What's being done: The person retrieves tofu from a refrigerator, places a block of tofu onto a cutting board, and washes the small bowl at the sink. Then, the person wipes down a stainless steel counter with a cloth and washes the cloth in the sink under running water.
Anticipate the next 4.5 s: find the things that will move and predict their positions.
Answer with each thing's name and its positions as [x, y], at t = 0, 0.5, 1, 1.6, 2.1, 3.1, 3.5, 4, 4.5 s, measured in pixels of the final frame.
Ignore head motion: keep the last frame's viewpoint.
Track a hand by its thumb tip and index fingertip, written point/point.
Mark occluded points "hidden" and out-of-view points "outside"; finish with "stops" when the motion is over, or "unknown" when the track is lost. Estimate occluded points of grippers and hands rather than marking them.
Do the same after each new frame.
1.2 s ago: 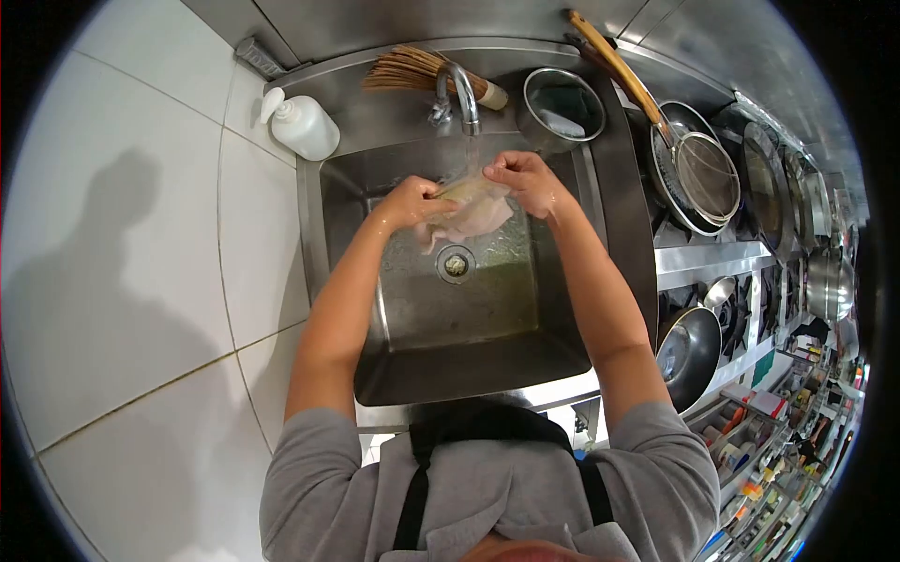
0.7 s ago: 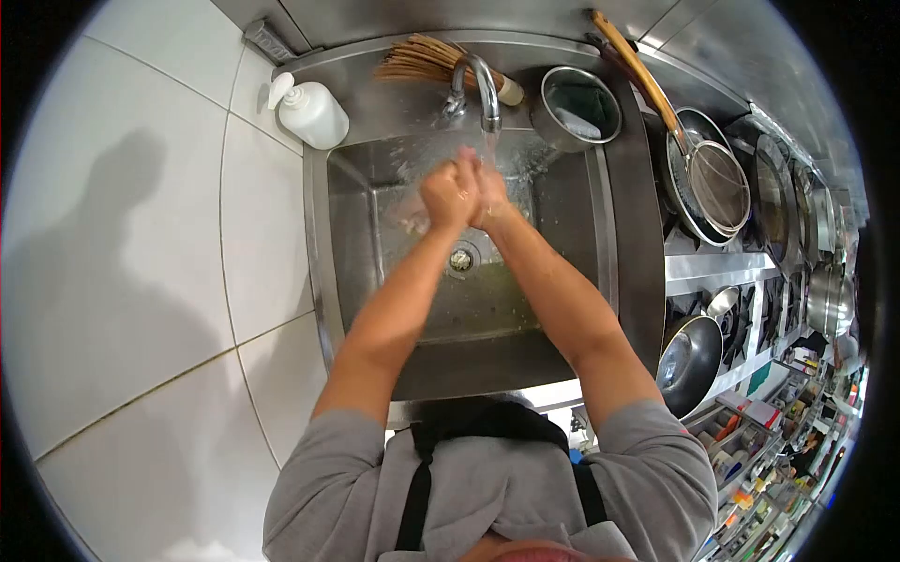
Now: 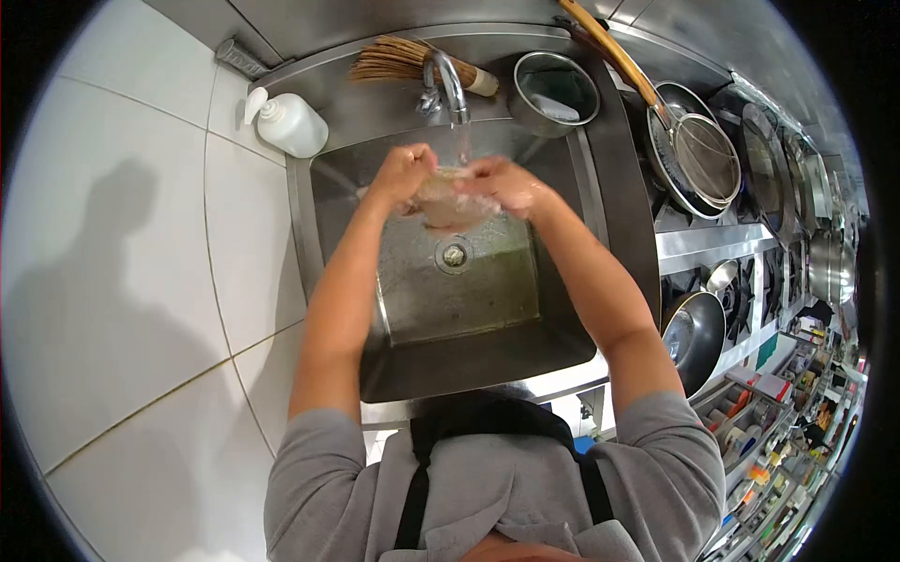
pink cloth: [450, 201] [431, 199] [430, 191] [462, 197] [436, 225] [428, 229] [432, 210] [457, 185] [430, 219]
left hand: [436, 161]/[431, 170] [471, 158]/[463, 173] [456, 152]/[453, 176] [437, 195]/[441, 185] [469, 163]/[463, 180] [451, 179]/[449, 205] [477, 185]/[469, 201] [427, 187]/[429, 179] [457, 173]/[454, 192]
right hand: [460, 175]/[457, 177] [457, 156]/[431, 161] [444, 164]/[436, 174] [501, 150]/[475, 156] [464, 172]/[441, 174] [435, 198]/[430, 200] [446, 164]/[431, 174] [477, 134]/[465, 139] [453, 180]/[438, 183]

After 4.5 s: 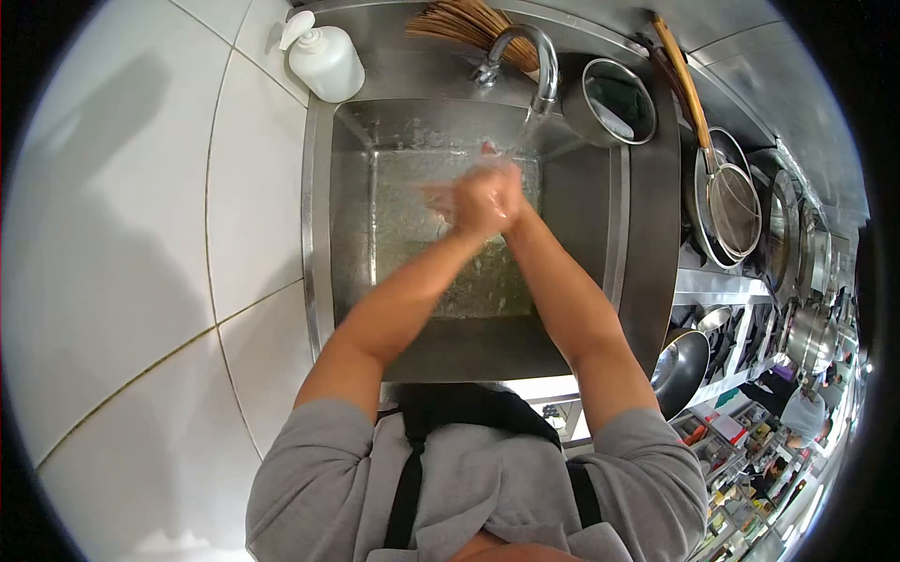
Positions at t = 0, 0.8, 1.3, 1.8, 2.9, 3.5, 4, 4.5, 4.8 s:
pink cloth: [457, 198] [492, 171] [483, 198] [474, 198] [475, 153] [484, 198] [534, 202] [466, 231] [423, 250]
left hand: [502, 158]/[492, 177] [391, 111]/[454, 130] [490, 177]/[487, 193] [474, 170]/[461, 192] [501, 152]/[491, 164] [487, 169]/[480, 160] [542, 178]/[533, 167] [541, 178]/[485, 158] [337, 49]/[321, 55]
right hand: [488, 162]/[472, 161] [588, 134]/[533, 127] [514, 154]/[487, 149] [475, 154]/[460, 163] [460, 151]/[446, 152] [477, 158]/[481, 143] [573, 168]/[584, 171] [460, 200]/[457, 165] [403, 255]/[409, 248]

